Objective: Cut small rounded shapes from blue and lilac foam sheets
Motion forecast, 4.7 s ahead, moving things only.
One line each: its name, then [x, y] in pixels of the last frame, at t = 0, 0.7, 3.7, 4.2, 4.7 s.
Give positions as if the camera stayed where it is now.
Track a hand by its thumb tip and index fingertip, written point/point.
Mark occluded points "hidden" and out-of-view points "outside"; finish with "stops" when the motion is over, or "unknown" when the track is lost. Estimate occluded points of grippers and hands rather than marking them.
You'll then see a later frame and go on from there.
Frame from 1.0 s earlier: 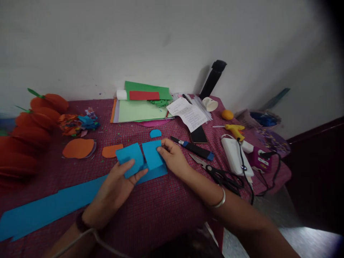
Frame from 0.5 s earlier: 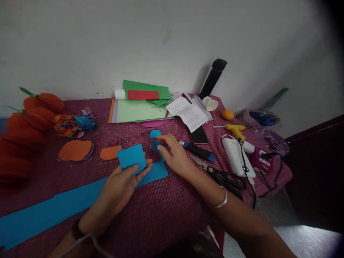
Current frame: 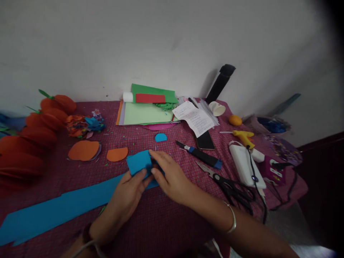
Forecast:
stack of blue squares: [139, 163] [140, 162] [149, 169] [149, 175] [142, 168]
right hand: [152, 169]/[147, 151] [151, 172]/[147, 151] [159, 161]/[157, 176] [154, 169]/[155, 178] [152, 167]/[157, 171]

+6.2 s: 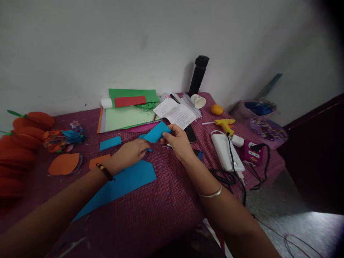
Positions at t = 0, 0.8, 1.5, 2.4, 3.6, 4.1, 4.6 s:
stack of blue squares: [156, 133] [135, 168] [132, 174] [152, 192] [132, 182] [133, 184] [142, 188]
left hand: [145, 148]/[150, 146] [135, 178]/[139, 169] [132, 181]/[139, 176] [145, 198]/[146, 202] [130, 180]/[134, 176] [133, 182]/[133, 171] unknown
right hand: [162, 132]/[165, 131] [141, 170]/[142, 170] [136, 174]/[138, 173] [156, 184]/[157, 187] [145, 185]/[145, 187] [140, 188]/[140, 190] [147, 193]/[146, 194]

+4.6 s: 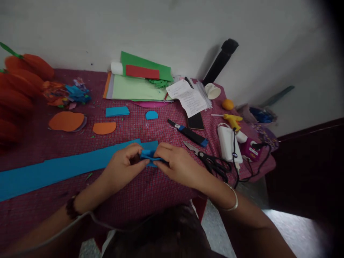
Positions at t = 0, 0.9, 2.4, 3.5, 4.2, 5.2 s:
stack of blue squares: [150, 156] [153, 161] [152, 156] [152, 153] [151, 157] [133, 150]
blue square sheet: hidden hidden hidden [152, 153] [151, 158] [154, 147]
right hand: [155, 162]/[153, 163] [161, 164]/[163, 168] [158, 163]/[159, 166] [151, 151]/[148, 150] [152, 154]/[151, 154] [156, 143]/[156, 145]

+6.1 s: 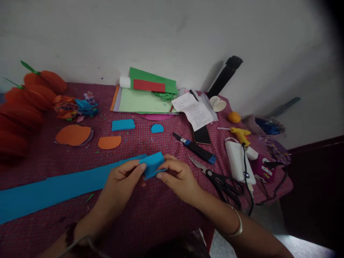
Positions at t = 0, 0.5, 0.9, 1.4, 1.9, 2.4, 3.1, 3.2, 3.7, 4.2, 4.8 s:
blue square sheet: [152, 165] [158, 169] [160, 169] [161, 170] [159, 171] [158, 174] [156, 171] [157, 170] [158, 174] [181, 154] [166, 156]
left hand: [147, 165]/[147, 175] [152, 170]/[151, 185] [151, 171]/[153, 185] [155, 168]/[155, 182] [153, 169]/[150, 187] [151, 170]/[146, 181] [156, 177]/[151, 184] [158, 177]/[154, 186] [155, 179]/[147, 185] [121, 153]/[119, 163] [137, 177]/[139, 168]
right hand: [155, 174]/[155, 176] [159, 169]/[166, 173] [160, 169]/[166, 174] [160, 169]/[167, 176] [162, 166]/[168, 171] [157, 174]/[158, 170] [158, 174]/[161, 177] [160, 172]/[162, 175] [159, 176]/[162, 178] [177, 154]/[181, 159] [168, 157]/[162, 148]

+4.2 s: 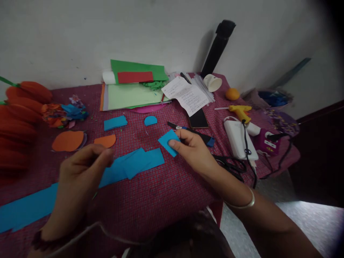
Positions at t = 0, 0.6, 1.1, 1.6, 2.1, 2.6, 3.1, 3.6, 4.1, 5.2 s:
stack of blue squares: [134, 163] [135, 161] hidden hidden hidden hidden hidden hidden hidden [139, 156]
blue square sheet: [170, 142] [161, 147] stops
blue square sheet: [134, 163] [134, 162] [137, 155] [147, 153] [141, 154] [144, 154] [145, 156] [144, 156] [145, 159] [143, 167]
left hand: [111, 151]/[111, 161] [136, 172]/[136, 162] [131, 166]/[139, 161] [136, 166]/[126, 147] [135, 162]/[134, 166] [137, 159]/[135, 168] [137, 160]/[135, 170] [140, 162]/[134, 153] [140, 164]/[139, 153] [154, 171]/[152, 178]
right hand: [167, 143]/[173, 147] [164, 148]/[157, 140] [150, 165]/[138, 140] [149, 163]/[148, 162] [145, 160]/[148, 156] [149, 155]/[157, 157] [150, 155]/[159, 158] [151, 157]/[159, 161] [146, 162]/[151, 164] [147, 164]/[153, 170]

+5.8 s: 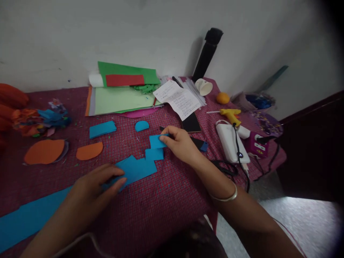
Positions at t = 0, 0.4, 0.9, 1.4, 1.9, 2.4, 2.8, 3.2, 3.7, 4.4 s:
stack of blue squares: [128, 171] [128, 171] [124, 171] [128, 181] [124, 171] [132, 169] [137, 170] [136, 170] [137, 170] [140, 169]
blue square sheet: [158, 141] [154, 153] [155, 151] stops
left hand: [127, 181]/[126, 177] [126, 186]/[129, 174] [127, 177]/[128, 179] [124, 170]/[127, 173] [129, 168]/[130, 177] [133, 175]/[140, 184] [133, 179]/[141, 185] [139, 177]/[143, 185] [136, 175]/[140, 162] [134, 176]/[142, 169]
right hand: [160, 137]/[162, 141] [156, 150]/[153, 142] [140, 180]/[123, 163] [134, 192]/[127, 182] [133, 179]/[133, 182] [136, 173]/[140, 178] [141, 170]/[149, 176] [140, 170]/[149, 176] [139, 172]/[151, 179] [141, 170]/[152, 175]

